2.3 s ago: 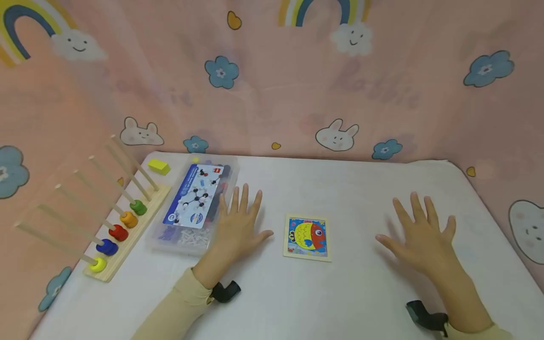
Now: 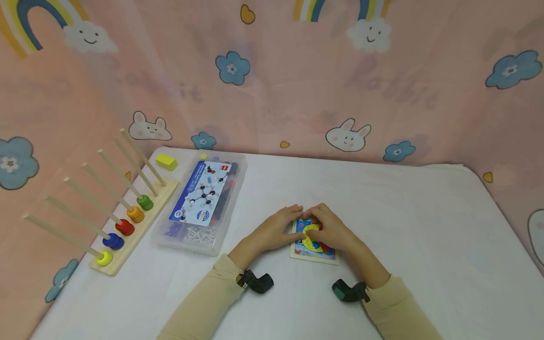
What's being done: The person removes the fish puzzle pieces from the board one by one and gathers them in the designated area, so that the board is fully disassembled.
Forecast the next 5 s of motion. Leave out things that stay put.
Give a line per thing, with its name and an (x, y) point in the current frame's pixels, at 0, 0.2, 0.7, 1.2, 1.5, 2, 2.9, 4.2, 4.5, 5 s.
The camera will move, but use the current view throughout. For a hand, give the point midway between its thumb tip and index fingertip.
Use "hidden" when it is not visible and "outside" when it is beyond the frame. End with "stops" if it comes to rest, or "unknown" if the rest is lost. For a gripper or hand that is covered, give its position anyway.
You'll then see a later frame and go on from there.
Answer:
blue corner puzzle piece with yellow patch: (303, 226) (303, 226) (303, 225) (304, 224) (307, 223) (328, 218) (360, 209) stops
right hand: (312, 225) (311, 225) (311, 224) (312, 222) (315, 221) (336, 214) (369, 206) (370, 205) (369, 203) (352, 206)

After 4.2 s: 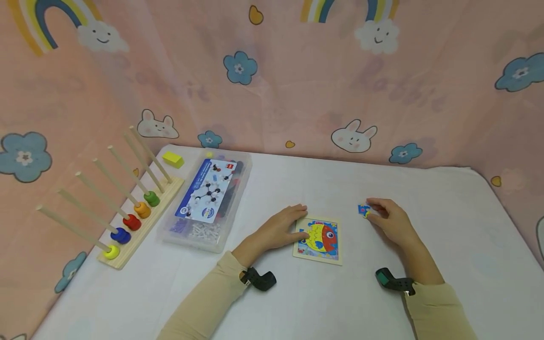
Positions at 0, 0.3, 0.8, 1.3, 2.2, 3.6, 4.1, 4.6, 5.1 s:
yellow, red and blue edge puzzle piece: (318, 227) (318, 227) (318, 227) (318, 227) (317, 226) (317, 224) (325, 221) (349, 213) (378, 210)
right hand: (375, 207) (374, 204) (356, 207) (334, 220) (325, 226) (327, 224) (333, 220) (360, 212) (389, 209)

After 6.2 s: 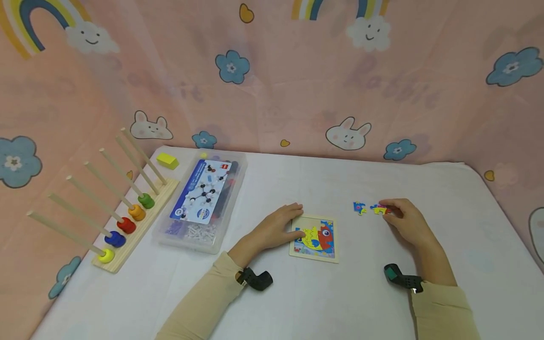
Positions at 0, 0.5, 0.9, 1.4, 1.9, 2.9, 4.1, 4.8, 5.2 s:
corner puzzle piece with fish eye: (327, 228) (327, 228) (327, 228) (327, 228) (327, 228) (326, 228) (328, 228) (330, 226) (340, 221)
right hand: (389, 208) (389, 205) (386, 202) (364, 207) (339, 220) (331, 228) (332, 228) (336, 224) (345, 218)

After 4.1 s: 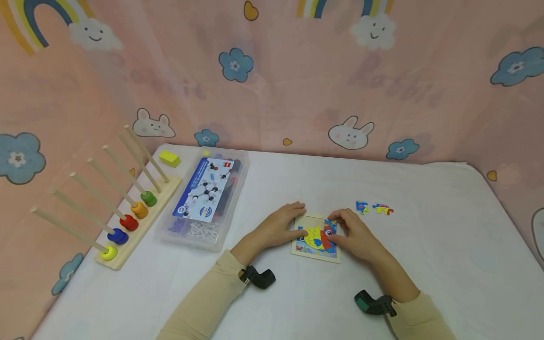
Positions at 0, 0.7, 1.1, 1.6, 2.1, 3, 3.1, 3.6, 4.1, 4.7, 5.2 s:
corner puzzle piece with fish eye: (331, 227) (332, 225) (343, 220) (374, 212) (398, 211) stops
right hand: (334, 227) (338, 224) (348, 217) (381, 208) (407, 207) (413, 207) (414, 206) (394, 203) (347, 213) (311, 230) (309, 232)

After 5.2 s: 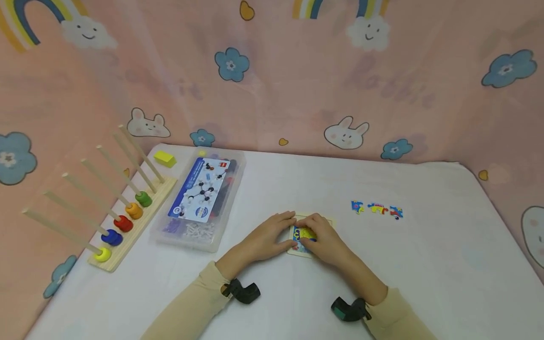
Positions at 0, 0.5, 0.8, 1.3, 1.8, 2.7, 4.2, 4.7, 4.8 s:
puzzle piece with fish tail: (300, 232) (300, 233) (301, 232) (303, 231) (313, 225) (360, 223) stops
right hand: (305, 231) (305, 231) (305, 231) (306, 231) (317, 224) (364, 222) (365, 220) (352, 221) (349, 223)

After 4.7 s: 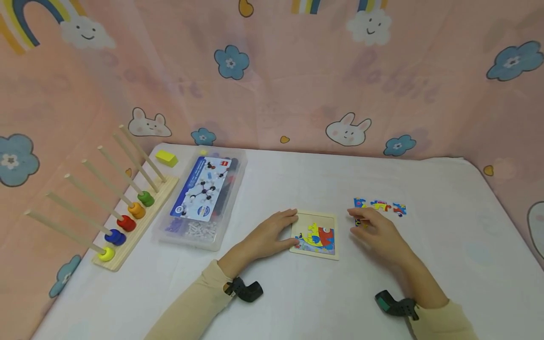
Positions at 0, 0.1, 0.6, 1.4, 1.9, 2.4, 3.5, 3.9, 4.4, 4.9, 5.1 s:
yellow puzzle piece with blue fin: (314, 233) (314, 233) (314, 233) (314, 233) (314, 233) (313, 232) (315, 230) (325, 224) (356, 222) (383, 225) (383, 225)
right hand: (355, 219) (351, 221) (333, 228) (320, 231) (321, 231) (322, 229) (324, 226) (334, 220) (365, 218) (390, 220) (391, 220)

